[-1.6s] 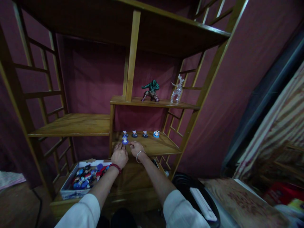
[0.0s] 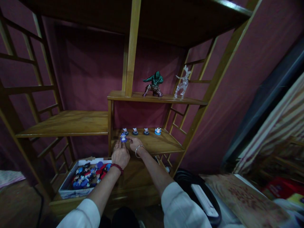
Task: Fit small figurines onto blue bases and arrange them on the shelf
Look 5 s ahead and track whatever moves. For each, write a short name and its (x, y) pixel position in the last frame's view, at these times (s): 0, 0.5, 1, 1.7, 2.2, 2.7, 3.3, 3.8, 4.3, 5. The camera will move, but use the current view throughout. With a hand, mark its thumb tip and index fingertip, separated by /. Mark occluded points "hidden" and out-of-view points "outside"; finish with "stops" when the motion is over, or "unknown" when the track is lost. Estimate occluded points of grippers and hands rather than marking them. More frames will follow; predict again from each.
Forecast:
left hand: (125, 149)/(125, 141) (125, 149)/(125, 141) (126, 149)/(125, 142) (124, 160)/(130, 153) (114, 177)/(120, 171) (102, 190)/(107, 186) (91, 188)/(96, 184) (87, 182)/(91, 182) stops
right hand: (130, 141)/(126, 138) (130, 141)/(126, 137) (131, 142)/(127, 138) (129, 151)/(124, 148) (120, 166)/(113, 164) (107, 182)/(101, 181) (105, 181)/(100, 180) (105, 178)/(101, 177) (100, 179)/(97, 178) (97, 180)/(97, 178)

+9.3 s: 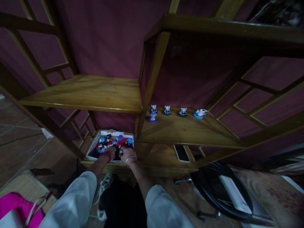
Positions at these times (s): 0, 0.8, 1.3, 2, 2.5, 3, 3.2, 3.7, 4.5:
small purple-and-white figurine: (121, 151) (121, 151) (122, 151) (122, 150) (123, 147) (124, 150) (125, 151) (128, 158) (131, 171)
round blue base: hidden hidden (115, 148) (115, 148) (116, 147) (117, 151) (118, 153) (118, 163) (120, 175)
left hand: (113, 155)/(116, 153) (118, 154)/(116, 153) (116, 152)/(115, 151) (114, 152)/(117, 147) (116, 151)/(120, 145) (117, 156)/(122, 149) (118, 160)/(122, 151) (120, 170)/(122, 154) (121, 186)/(124, 163)
right hand: (121, 155)/(121, 150) (121, 154)/(121, 150) (121, 154)/(121, 150) (121, 154)/(121, 148) (122, 149)/(122, 146) (124, 151)/(123, 146) (125, 153)/(125, 148) (127, 161)/(129, 155) (131, 177)/(134, 165)

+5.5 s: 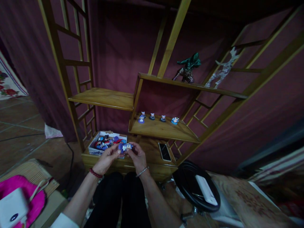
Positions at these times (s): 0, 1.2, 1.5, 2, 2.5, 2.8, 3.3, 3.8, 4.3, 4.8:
small purple-and-white figurine: (127, 146) (129, 147) (129, 147) (129, 148) (128, 147) (128, 147) (127, 148) (126, 149) (128, 150) (130, 152)
round blue base: (121, 148) (123, 149) (123, 148) (123, 149) (122, 149) (122, 149) (122, 151) (122, 152) (125, 154) (127, 157)
left hand: (121, 151)/(124, 143) (123, 151)/(126, 145) (124, 151)/(127, 145) (124, 151)/(128, 146) (124, 151)/(127, 146) (123, 151)/(126, 147) (123, 151)/(126, 148) (121, 152)/(125, 152) (123, 153)/(126, 154) (125, 156)/(129, 156)
right hand: (128, 149)/(129, 144) (129, 150)/(131, 144) (130, 149)/(131, 144) (130, 149)/(131, 144) (129, 150)/(130, 144) (129, 151)/(130, 144) (128, 151)/(129, 144) (128, 151)/(127, 144) (129, 153)/(127, 145) (131, 154)/(127, 147)

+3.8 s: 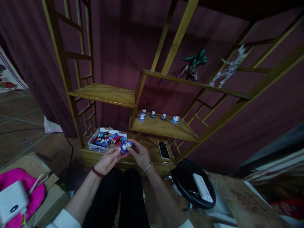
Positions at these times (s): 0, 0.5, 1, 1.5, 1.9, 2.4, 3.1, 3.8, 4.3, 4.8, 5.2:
small purple-and-white figurine: (127, 146) (129, 147) (130, 149) (133, 150) (133, 151) (133, 150) (135, 150) (138, 149) (139, 149) stops
round blue base: (123, 149) (125, 151) (128, 154) (130, 155) (130, 156) (131, 155) (133, 155) (136, 154) (137, 154) (139, 152) (139, 152)
left hand: (122, 149)/(125, 149) (124, 150)/(127, 151) (126, 153)/(129, 153) (127, 155)/(132, 154) (128, 156)/(132, 155) (128, 156)/(132, 155) (130, 155)/(132, 155) (134, 155)/(136, 152) (134, 155)/(136, 152) (137, 153)/(138, 149) (139, 152)/(140, 149)
right hand: (129, 148)/(128, 141) (130, 150)/(128, 142) (131, 151)/(128, 144) (134, 153)/(130, 146) (134, 153)/(131, 146) (134, 153)/(131, 145) (136, 152)/(133, 144) (138, 152)/(137, 145) (140, 152)/(138, 145) (141, 151)/(139, 142) (142, 151)/(140, 142)

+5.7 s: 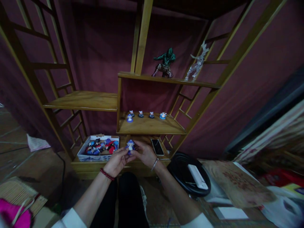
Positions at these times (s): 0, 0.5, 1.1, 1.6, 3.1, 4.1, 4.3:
small purple-and-white figurine: (131, 145) (135, 141) (141, 134) (145, 126) (145, 118) (144, 116) (143, 116)
round blue base: (130, 150) (135, 145) (140, 138) (144, 130) (145, 121) (143, 119) (143, 119)
left hand: (130, 150)/(130, 148) (134, 145)/(135, 143) (139, 141)/(137, 136) (139, 133)/(141, 128) (140, 128)/(144, 123) (142, 126)/(144, 121) (143, 126)/(144, 121)
right hand: (131, 152)/(130, 142) (134, 149)/(134, 138) (139, 142)/(139, 132) (143, 133)/(143, 126) (144, 125)/(144, 119) unknown

